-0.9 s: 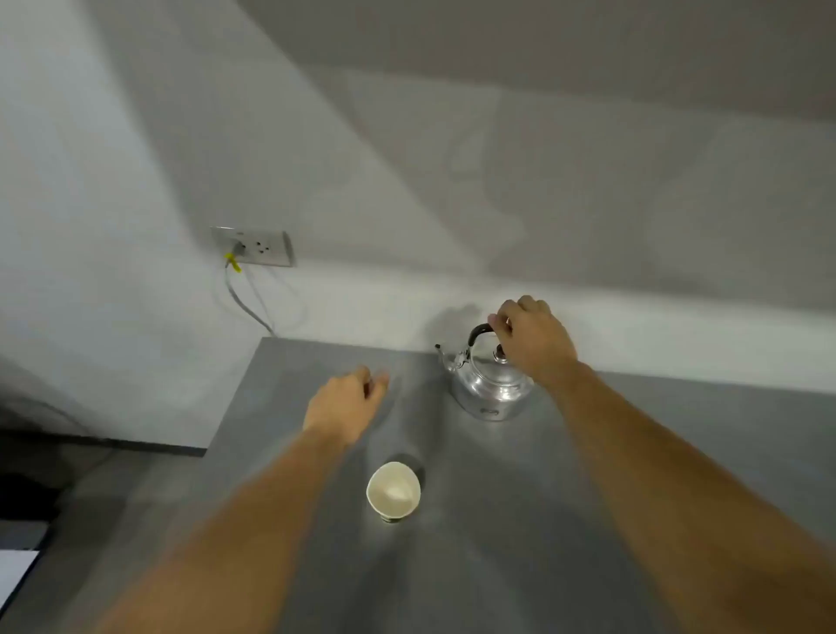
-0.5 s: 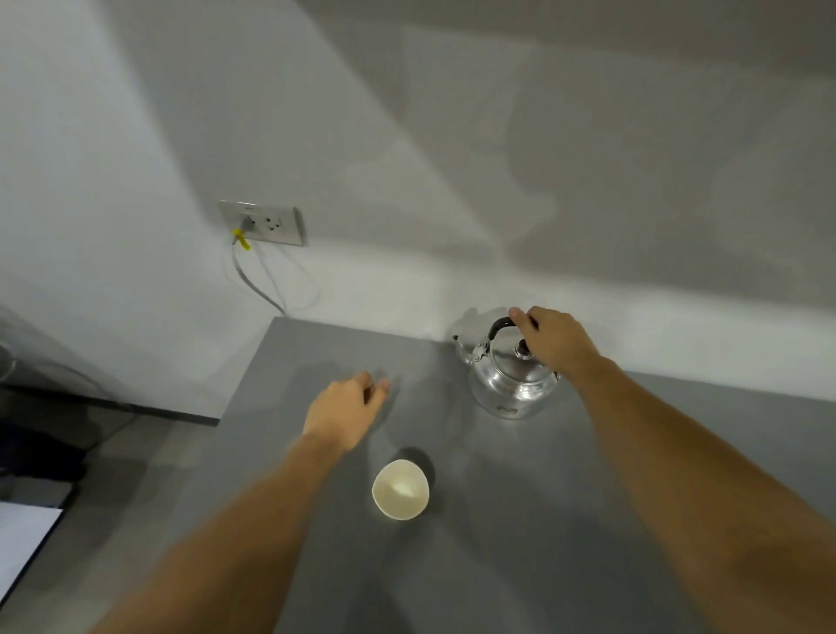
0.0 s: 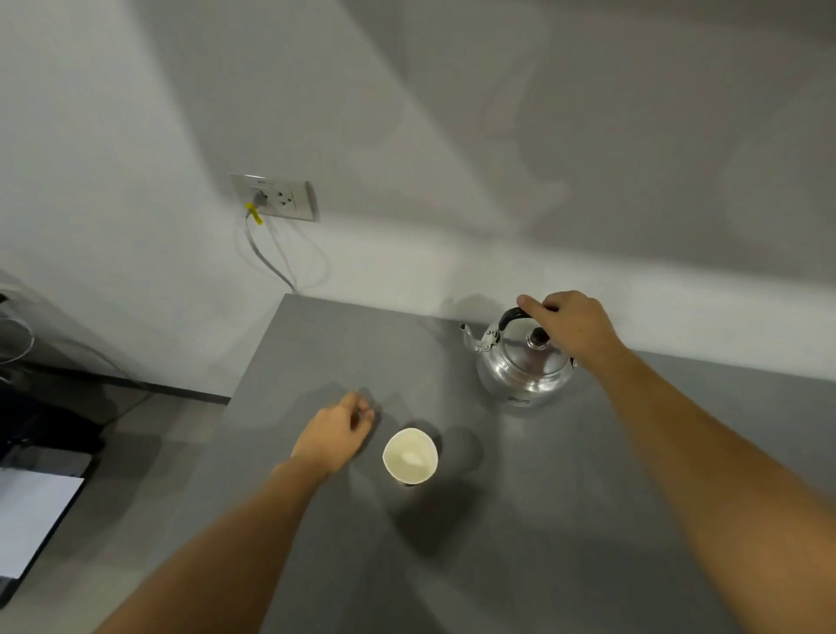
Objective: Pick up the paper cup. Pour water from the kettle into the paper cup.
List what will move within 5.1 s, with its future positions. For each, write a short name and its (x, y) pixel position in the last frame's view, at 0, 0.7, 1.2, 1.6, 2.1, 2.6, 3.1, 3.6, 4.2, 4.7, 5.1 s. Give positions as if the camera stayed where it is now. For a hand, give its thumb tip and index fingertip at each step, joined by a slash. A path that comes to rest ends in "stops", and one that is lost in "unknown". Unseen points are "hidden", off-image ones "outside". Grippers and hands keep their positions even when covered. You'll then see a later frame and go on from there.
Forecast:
silver kettle with black handle: (524, 361) (525, 447) (514, 464) (520, 454) (527, 442) (529, 436) (532, 431) stops
left hand: (370, 413)/(362, 418) (417, 503)/(403, 437) (426, 487)/(409, 436) stops
right hand: (522, 296)/(550, 331) (481, 378)/(533, 404) (446, 407)/(495, 421) (438, 409)/(485, 425) (427, 410)/(472, 421) (428, 406)/(470, 417) (431, 402)/(466, 413) stops

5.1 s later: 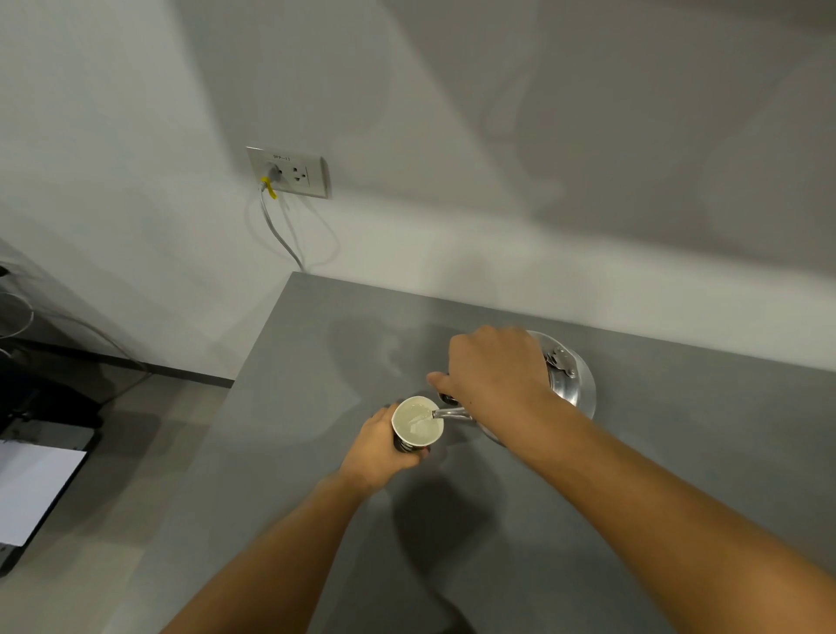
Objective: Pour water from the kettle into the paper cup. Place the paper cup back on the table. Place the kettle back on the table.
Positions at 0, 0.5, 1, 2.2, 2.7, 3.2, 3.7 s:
silver kettle with black handle: (532, 391) (519, 420) (525, 434) (550, 434) (538, 339) (525, 324) (524, 327)
left hand: (430, 452)/(420, 408) (429, 451)/(417, 405) (430, 452)/(417, 409) (383, 383)/(378, 396) (409, 330)/(400, 349) (417, 315)/(408, 332) (417, 315)/(408, 332)
right hand: (437, 364)/(471, 373) (453, 366)/(504, 375) (490, 377)/(550, 387) (557, 347)/(590, 391) (537, 268)/(565, 304) (521, 263)/(546, 293) (520, 265)/(544, 295)

